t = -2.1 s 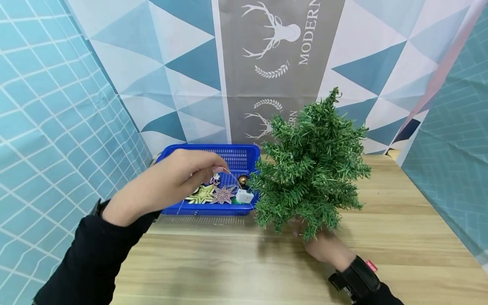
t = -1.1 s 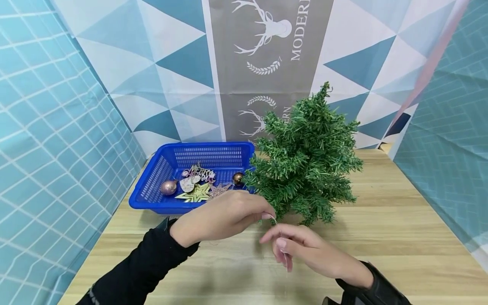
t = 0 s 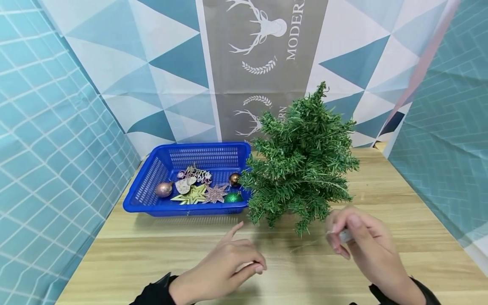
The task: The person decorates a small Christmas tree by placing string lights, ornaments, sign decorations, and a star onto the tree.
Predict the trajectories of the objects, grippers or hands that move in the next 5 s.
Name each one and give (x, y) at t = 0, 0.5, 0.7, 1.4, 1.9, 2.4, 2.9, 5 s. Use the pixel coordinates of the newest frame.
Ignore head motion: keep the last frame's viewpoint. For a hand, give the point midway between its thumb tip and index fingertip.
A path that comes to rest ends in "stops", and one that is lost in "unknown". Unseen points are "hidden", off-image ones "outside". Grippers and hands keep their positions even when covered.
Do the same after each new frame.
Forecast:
wire string lights with white battery box: (343, 236) (415, 230) (436, 227) (449, 213) (456, 200) (443, 184) (430, 172) (291, 96)
left hand: (261, 274) (225, 264) (218, 251) (221, 229) (221, 211) (232, 183) (240, 173) (259, 108)
right hand: (340, 228) (419, 221) (439, 212) (457, 198) (465, 185) (452, 167) (437, 153) unknown

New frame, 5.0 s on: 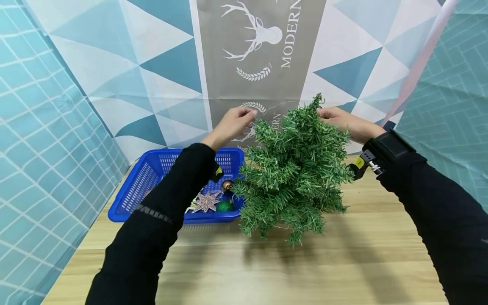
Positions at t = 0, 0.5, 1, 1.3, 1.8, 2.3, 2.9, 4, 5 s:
wire string lights with white battery box: (286, 103) (283, 111) (281, 117) (273, 114) (252, 123) (246, 137) (216, 157) (255, 168) (258, 161)
left hand: (253, 115) (277, 104) (280, 110) (267, 109) (244, 106) (224, 114) (208, 142) (243, 183) (258, 182)

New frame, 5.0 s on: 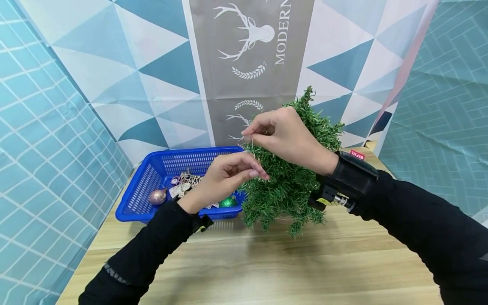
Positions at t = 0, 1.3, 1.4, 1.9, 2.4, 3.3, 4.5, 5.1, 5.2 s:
wire string lights with white battery box: (253, 154) (292, 186) (301, 179) (345, 137) (349, 147) (349, 146) hidden hidden hidden
left hand: (254, 174) (257, 196) (263, 197) (269, 202) (269, 206) (268, 205) (274, 196) (267, 189) (265, 184)
right hand: (245, 137) (311, 186) (321, 173) (355, 137) (359, 151) (356, 145) (333, 146) (336, 151) (338, 152)

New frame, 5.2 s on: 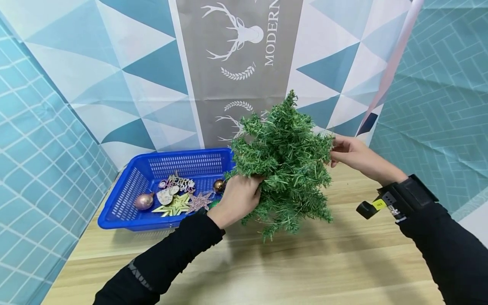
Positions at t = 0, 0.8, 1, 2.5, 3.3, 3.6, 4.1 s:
small green Christmas tree: (281, 166) (282, 171) (281, 170) (279, 170) (290, 173) stops
wire string lights with white battery box: hidden (348, 151) (338, 146) hidden hidden hidden hidden
left hand: (254, 187) (249, 180) (249, 180) (247, 187) (257, 204) (265, 205) (231, 250)
right hand: (327, 153) (343, 149) (332, 144) (319, 147) (336, 162) (342, 170) (339, 240)

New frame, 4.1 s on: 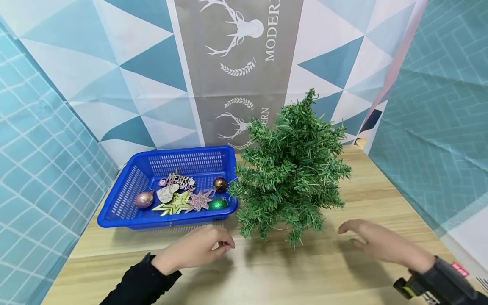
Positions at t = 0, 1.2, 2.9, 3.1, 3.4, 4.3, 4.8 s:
small green Christmas tree: (293, 169) (289, 168) (284, 163) stops
pink teardrop ornament: (144, 200) (144, 200) hidden (147, 203) (161, 208) (251, 245) (255, 254)
left hand: (232, 249) (246, 246) (140, 205) (138, 204) (144, 193) (244, 248) (252, 254)
right hand: (341, 239) (285, 247) (301, 252) (300, 253) (300, 258) (275, 219) (277, 236)

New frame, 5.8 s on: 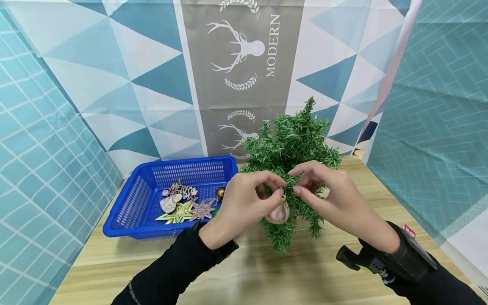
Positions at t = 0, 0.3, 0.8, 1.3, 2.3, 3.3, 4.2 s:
pink teardrop ornament: (278, 211) (282, 208) (294, 212) (296, 215) (299, 216) (298, 217) (297, 207)
shiny bronze ball ornament: (221, 194) (221, 194) (221, 194) (221, 194) (221, 194) (224, 178) (260, 267)
left hand: (279, 190) (273, 183) (271, 192) (268, 202) (198, 189) (219, 185) (258, 275)
right hand: (291, 184) (293, 175) (291, 177) (291, 182) (303, 213) (305, 219) (275, 257)

